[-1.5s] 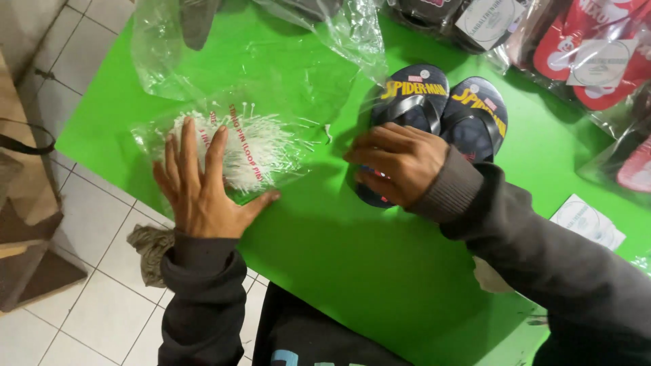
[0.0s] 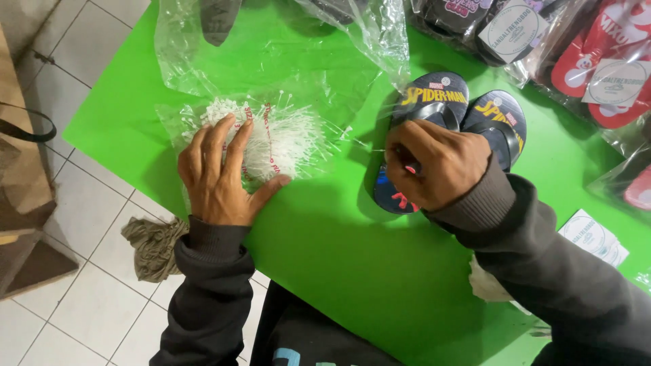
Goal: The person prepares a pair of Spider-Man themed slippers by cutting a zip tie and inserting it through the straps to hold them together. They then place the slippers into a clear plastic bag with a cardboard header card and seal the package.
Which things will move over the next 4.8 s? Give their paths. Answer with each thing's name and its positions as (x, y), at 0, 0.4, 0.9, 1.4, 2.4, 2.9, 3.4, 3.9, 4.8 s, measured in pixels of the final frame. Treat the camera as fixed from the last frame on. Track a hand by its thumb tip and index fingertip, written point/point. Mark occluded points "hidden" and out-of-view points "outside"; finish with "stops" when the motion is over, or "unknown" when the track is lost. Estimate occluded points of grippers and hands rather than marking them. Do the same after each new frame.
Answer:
thin white plastic zip tie: (366, 143) (469, 176) (555, 232) (587, 210) (584, 189) (585, 194) (594, 242) (594, 242) (587, 238)
black-handled scissors: (544, 331) (544, 331) (544, 331) (544, 331) (546, 326) (583, 343) (564, 268) (549, 264) (548, 260)
left hand: (289, 180)/(246, 124) (304, 190)/(258, 124) (584, 242)/(573, 216) (606, 221)/(591, 220) (602, 209)/(567, 206) (602, 217)/(565, 214) (608, 263)/(586, 257) (603, 262)/(598, 251) (606, 262)/(567, 260)
right hand: (396, 149)/(394, 154) (537, 204)/(539, 204) (582, 271)/(580, 270) (564, 265)/(565, 257) (587, 348)/(583, 307) outside/(616, 327) (586, 301)/(630, 261) (589, 292)/(635, 264) (607, 280)/(625, 264)

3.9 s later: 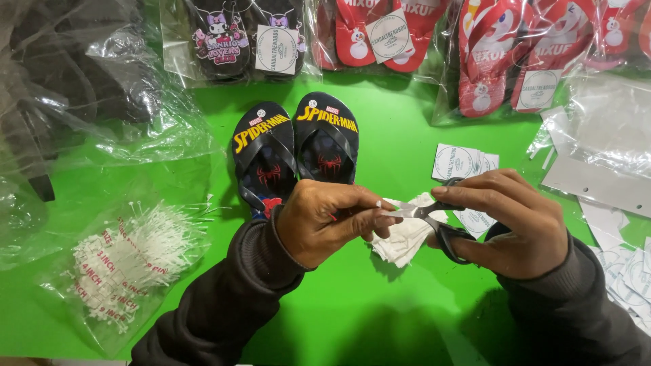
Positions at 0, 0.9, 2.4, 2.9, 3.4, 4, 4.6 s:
thin white plastic zip tie: (378, 204) (370, 205) (366, 205) (363, 197) (372, 203) stops
black-handled scissors: (425, 212) (423, 210) (419, 207) (425, 205) (434, 199) (419, 209) (421, 207)
left hand: (386, 221)/(392, 207) (385, 220)/(372, 230) (362, 214)/(350, 222) (365, 207)/(348, 224) (377, 210)/(352, 232) (372, 219)/(367, 243) (371, 216)/(360, 237)
right hand: (431, 233)/(439, 195) (436, 216)/(434, 198) (430, 216)/(431, 196) (436, 212)/(434, 196) (424, 230)/(442, 192) (428, 217)/(430, 195) (429, 218)/(432, 195)

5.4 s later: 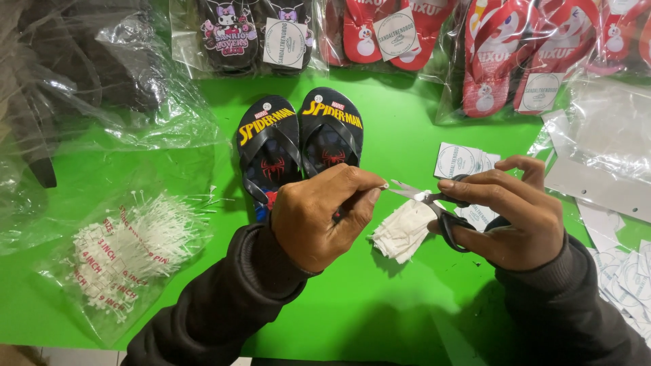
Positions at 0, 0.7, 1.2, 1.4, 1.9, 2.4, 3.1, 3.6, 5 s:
thin white plastic zip tie: (384, 186) (378, 191) (380, 194) (380, 194) (381, 189) (381, 193) (391, 212) (388, 214) (384, 214)
black-handled scissors: (429, 199) (423, 206) (422, 212) (422, 213) (420, 208) (425, 206) (430, 221) stops
left hand: (375, 190)/(382, 186) (365, 192)/(367, 203) (359, 198)/(374, 194) (361, 196)/(373, 194) (372, 197)/(376, 185) (371, 198)/(376, 191) (382, 210)/(394, 205) (384, 211)/(393, 211) (382, 213)/(388, 213)
right hand: (439, 217)/(448, 192) (439, 215)/(438, 198) (433, 227)/(437, 208) (432, 224)/(435, 208) (434, 222)/(439, 210) (439, 215)/(442, 200) (437, 241)/(444, 212) (444, 236)/(442, 216) (442, 245)/(441, 219)

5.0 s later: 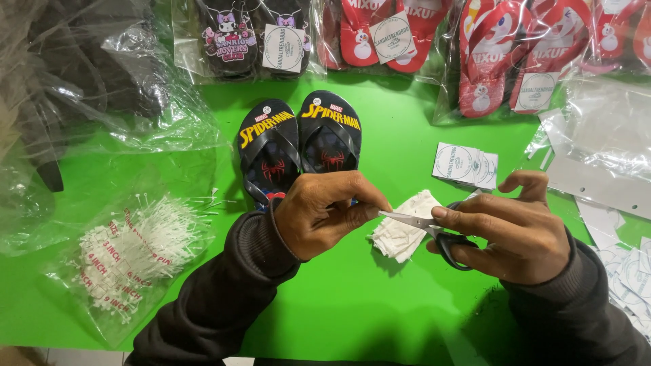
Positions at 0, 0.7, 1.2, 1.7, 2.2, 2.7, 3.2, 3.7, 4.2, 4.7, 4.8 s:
thin white plastic zip tie: (380, 211) (380, 207) (367, 182) (374, 188) (376, 187) (371, 187) (379, 193) (372, 198) (368, 204) (369, 207) (369, 209)
black-handled scissors: (427, 224) (427, 220) (423, 201) (418, 201) (420, 202) (421, 201) (424, 210) (420, 218) stops
left hand: (379, 211)/(385, 210) (379, 208)/(383, 207) (365, 186)/(352, 199) (371, 193)/(362, 206) (371, 191)/(363, 203) (367, 187)/(356, 201) (374, 191)/(374, 192) (367, 194)/(366, 193) (365, 200)/(365, 203) stops
right hand: (439, 242)/(437, 216) (444, 233)/(438, 213) (438, 216)/(439, 197) (429, 215)/(433, 195) (433, 214)/(432, 200) (434, 222)/(436, 198) (441, 227)/(439, 204) (440, 230)/(435, 211) stops

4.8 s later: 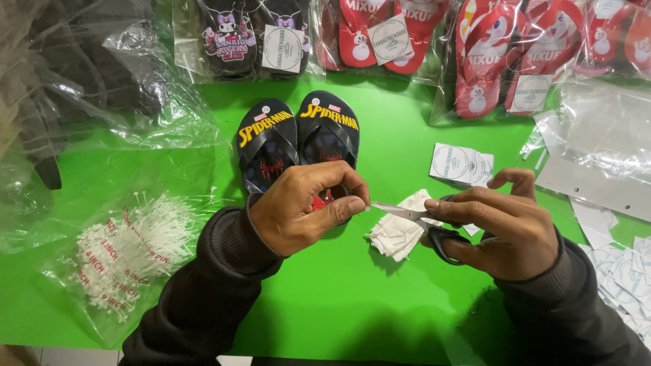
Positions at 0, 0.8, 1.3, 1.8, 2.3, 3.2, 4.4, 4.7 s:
thin white plastic zip tie: (367, 207) (369, 223) (371, 217) (370, 221) (373, 218) (375, 218) (214, 97) (274, 128)
black-handled scissors: (417, 216) (417, 232) (418, 229) (417, 231) (419, 229) (420, 229) (421, 166) (403, 165)
left hand: (363, 201)/(363, 202) (362, 220)/(368, 221) (364, 213)/(367, 215) (363, 215)/(365, 217) (366, 210)/(369, 216) (366, 211)/(371, 215) (204, 110)/(224, 112) (256, 135)/(274, 139)
right hand: (434, 232)/(431, 210) (433, 245)/(428, 222) (433, 240)/(430, 220) (429, 247)/(427, 222) (432, 240)/(428, 221) (425, 257)/(430, 224) (434, 185)/(436, 160) (354, 223)/(347, 192)

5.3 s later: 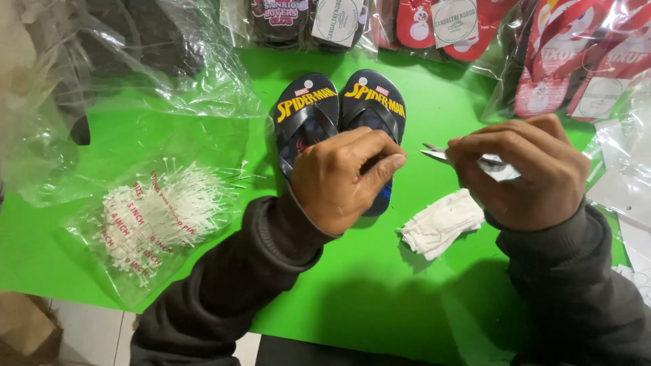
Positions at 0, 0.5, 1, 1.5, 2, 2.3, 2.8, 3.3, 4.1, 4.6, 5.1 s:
black Spider-Man slipper (left foot): (308, 142) (308, 142) (306, 146) (301, 147) (304, 143) (302, 144) (318, 170) (322, 168) stops
black Spider-Man slipper (right foot): (373, 141) (373, 141) (373, 141) (373, 141) (373, 141) (373, 141) (385, 173) stops
thin white plastic zip tie: (425, 151) (393, 141) (359, 131) (348, 136) (340, 138) (346, 136) (356, 169) (361, 169) stops
left hand: (402, 156)/(395, 161) (331, 158)/(321, 161) (325, 153)/(316, 130) (299, 125)/(299, 126) (298, 123)/(301, 137) (307, 130)/(307, 137) (354, 165)/(347, 165) (354, 165)/(357, 159) (354, 170)/(354, 172) (348, 170)/(352, 173) (351, 171)/(356, 180)
right hand: (452, 149)/(457, 152) (462, 143)/(462, 151) (405, 135)/(403, 140) (393, 136)/(390, 142) (384, 138)/(387, 138) (385, 140)/(386, 143) (366, 179)/(372, 179) (365, 174)/(369, 168) (364, 171)/(365, 172) (371, 172)/(366, 170) (369, 175)/(365, 176)

